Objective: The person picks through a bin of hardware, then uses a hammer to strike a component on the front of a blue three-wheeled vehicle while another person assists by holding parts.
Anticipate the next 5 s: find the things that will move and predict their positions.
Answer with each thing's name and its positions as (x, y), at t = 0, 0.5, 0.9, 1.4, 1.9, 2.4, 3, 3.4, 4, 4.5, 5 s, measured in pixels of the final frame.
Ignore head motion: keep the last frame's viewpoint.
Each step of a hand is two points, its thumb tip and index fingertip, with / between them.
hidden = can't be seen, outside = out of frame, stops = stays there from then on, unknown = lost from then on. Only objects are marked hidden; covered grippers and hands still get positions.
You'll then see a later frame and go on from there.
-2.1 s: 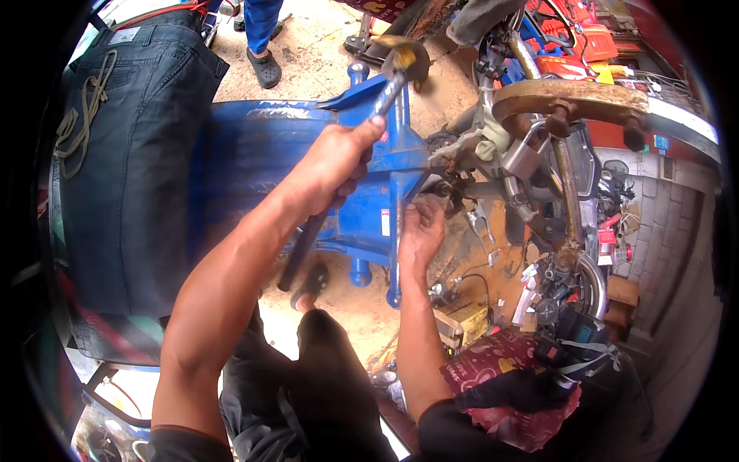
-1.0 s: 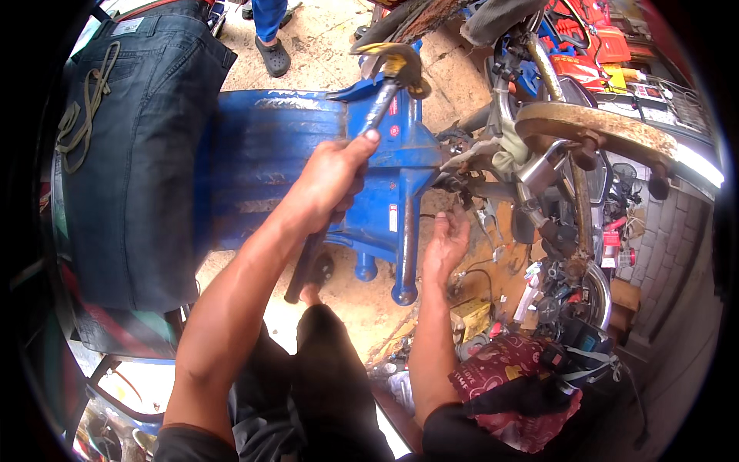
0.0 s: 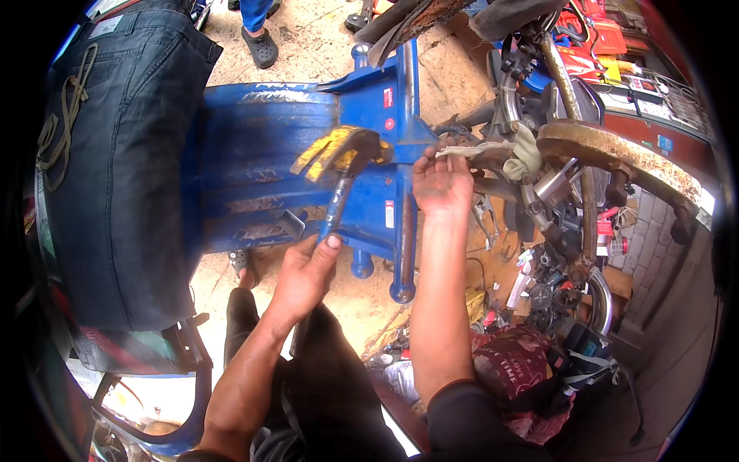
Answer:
claw hammer with yellow-painted head: (330, 225) (317, 234) (312, 243) (296, 263) (283, 325) (278, 339) (274, 391) (240, 410) (249, 434) (238, 438) (246, 428)
left hand: (335, 233)/(334, 261) (324, 244)/(325, 270) (319, 253)/(320, 281) (302, 269)/(304, 293) (284, 332)/(289, 360) (281, 344)/(282, 370) (285, 393)/(288, 402) (242, 425)/(236, 425) (257, 444)/(248, 445) (252, 435)/(239, 434) (255, 436)/(244, 432)
right hand: (463, 147)/(449, 142) (457, 143)/(446, 145) (464, 145)/(452, 144) (452, 138)/(439, 139) (446, 132)/(437, 135) (448, 137)/(437, 133) (355, 249)/(342, 254) (381, 396)/(374, 400) (358, 415)/(352, 417) (368, 416)/(365, 419) (367, 410)/(363, 415)

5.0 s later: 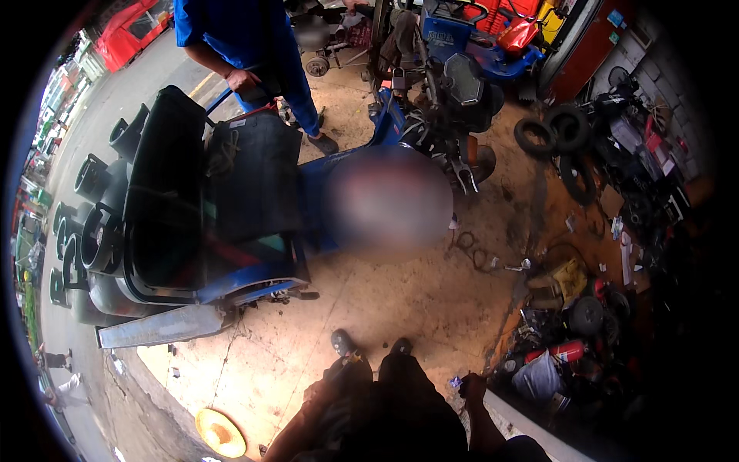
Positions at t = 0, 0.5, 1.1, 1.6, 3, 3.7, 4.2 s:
claw hammer with yellow-painted head: (331, 381) (331, 384) (321, 377) (321, 374) (361, 395) (335, 343) (351, 303)
left hand: (339, 389)/(330, 391) (339, 392)/(329, 394) (332, 384)/(322, 385) (326, 384)/(318, 385) (372, 377)/(365, 378) (357, 343)/(355, 339) (384, 299)/(383, 292)
right hand: (467, 375)/(463, 381) (469, 372)/(463, 381) (465, 384)/(459, 390) (459, 386)/(453, 392) (466, 286)/(464, 291) (367, 325)/(371, 326) (389, 313)/(388, 310)

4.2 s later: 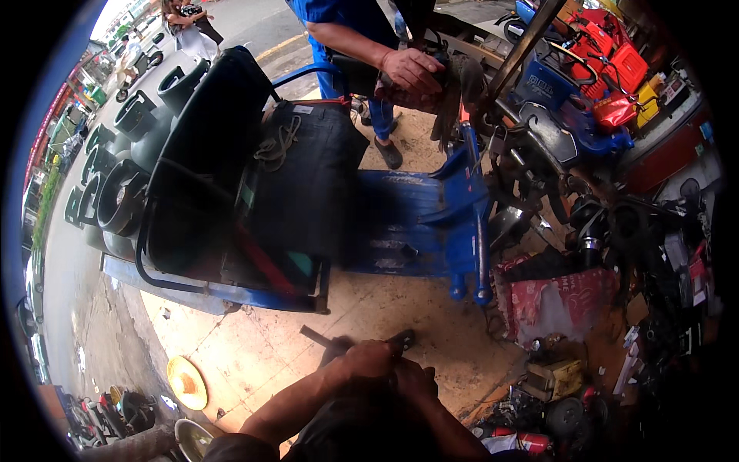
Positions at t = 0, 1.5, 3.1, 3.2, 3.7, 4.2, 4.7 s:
claw hammer with yellow-painted head: (360, 352) (428, 325) (396, 331) (389, 335) (376, 345) (335, 352) (335, 342)
left hand: (393, 367)/(394, 357) (359, 292)/(361, 286) (400, 332)/(409, 318) (393, 340)/(401, 333) (374, 356)/(361, 349) (329, 362)/(320, 360) (328, 352)/(321, 351)
right hand: (391, 373)/(392, 367) (431, 346)/(429, 351) (400, 350)/(403, 349) (399, 352)/(402, 349) (642, 308)/(650, 285) (586, 199)/(577, 199) (531, 221)/(536, 211)

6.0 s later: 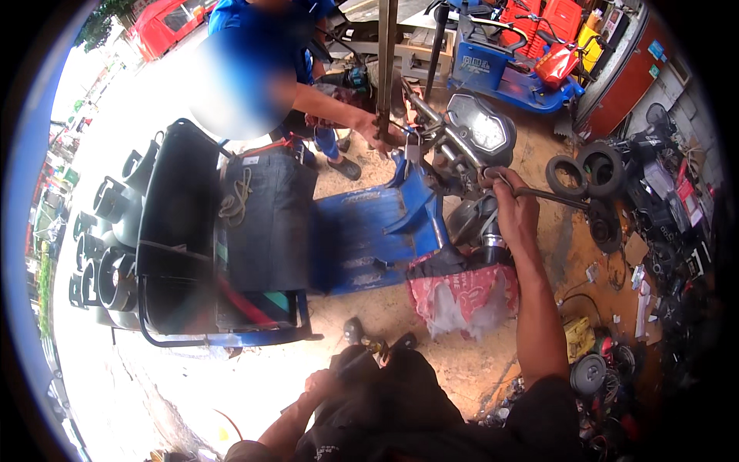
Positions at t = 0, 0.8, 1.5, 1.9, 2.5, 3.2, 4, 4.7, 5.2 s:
claw hammer with yellow-painted head: (341, 370) (331, 393) (339, 393) (348, 391) (343, 396) (321, 363) (259, 278) (252, 275) (253, 274)
tricycle handlebar with dashboard and red muffs: (450, 134) (440, 143) (442, 141) (449, 138) (455, 146) (440, 141) (446, 130) (433, 134) (452, 140)
left hand: (346, 385)/(334, 384) (328, 405)/(322, 403) (336, 394)/(330, 395) (345, 388)/(338, 389) (340, 385)/(334, 391) (309, 357)/(304, 354) (256, 286)/(249, 286) (268, 247)/(257, 233) (418, 56)/(406, 60)
right hand: (501, 181)/(493, 174) (508, 175)/(501, 166) (526, 174)/(522, 162) (550, 195)/(535, 163) (535, 156)/(547, 155) (528, 183)/(527, 170) (542, 192)/(537, 179) (509, 181)/(501, 174) (505, 191)/(497, 180)

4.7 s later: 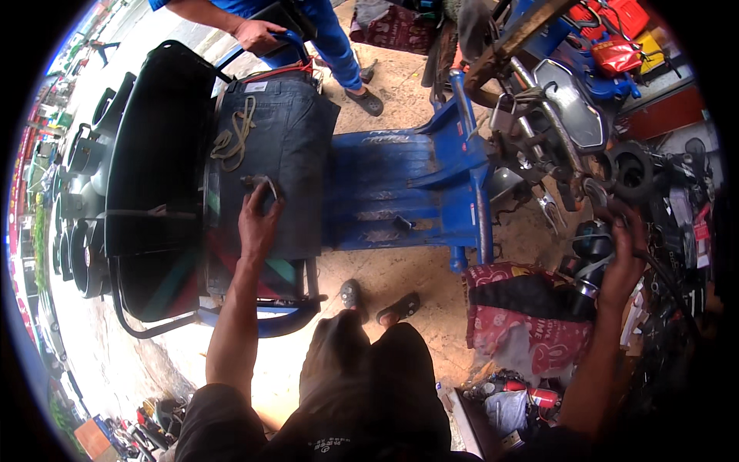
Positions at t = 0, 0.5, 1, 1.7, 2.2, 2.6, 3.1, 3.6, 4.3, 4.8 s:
tricycle handlebar with dashboard and red muffs: (548, 113) (574, 134) (568, 124) (570, 121) (564, 111) (563, 116) (560, 130) (561, 116) (558, 132) (558, 132)
left hand: (281, 203)/(266, 182) (612, 30)/(582, 18) (457, 88)/(456, 85) (493, 142)/(489, 139) (474, 142)/(468, 149) (406, 253)/(406, 250) (239, 286)/(234, 281) (249, 289)/(245, 287) stops
right hand: (624, 222)/(614, 204) (617, 233)/(611, 213) (608, 231)/(600, 215) (607, 240)/(599, 225) (612, 240)/(602, 226) (625, 232)/(616, 216) (638, 205)/(632, 182) (658, 215)/(653, 190) (668, 315)/(666, 286) (469, 398)/(469, 395)

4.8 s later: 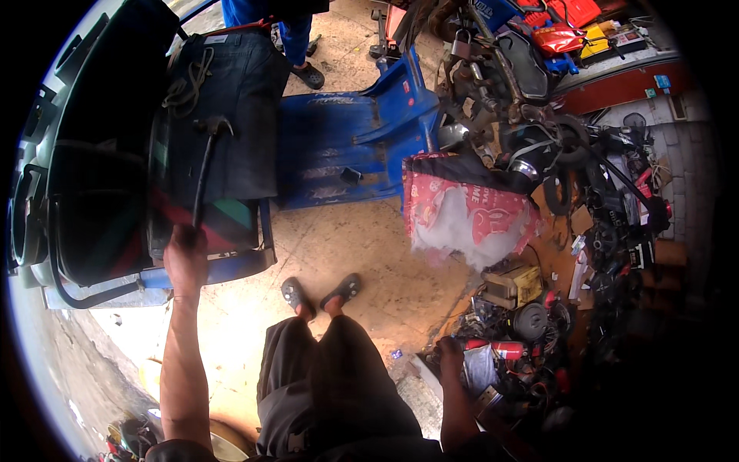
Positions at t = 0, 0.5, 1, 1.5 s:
right hand: (444, 341)/(443, 339) (494, 289)/(494, 286) (383, 310)/(384, 299) (349, 208)/(350, 194)

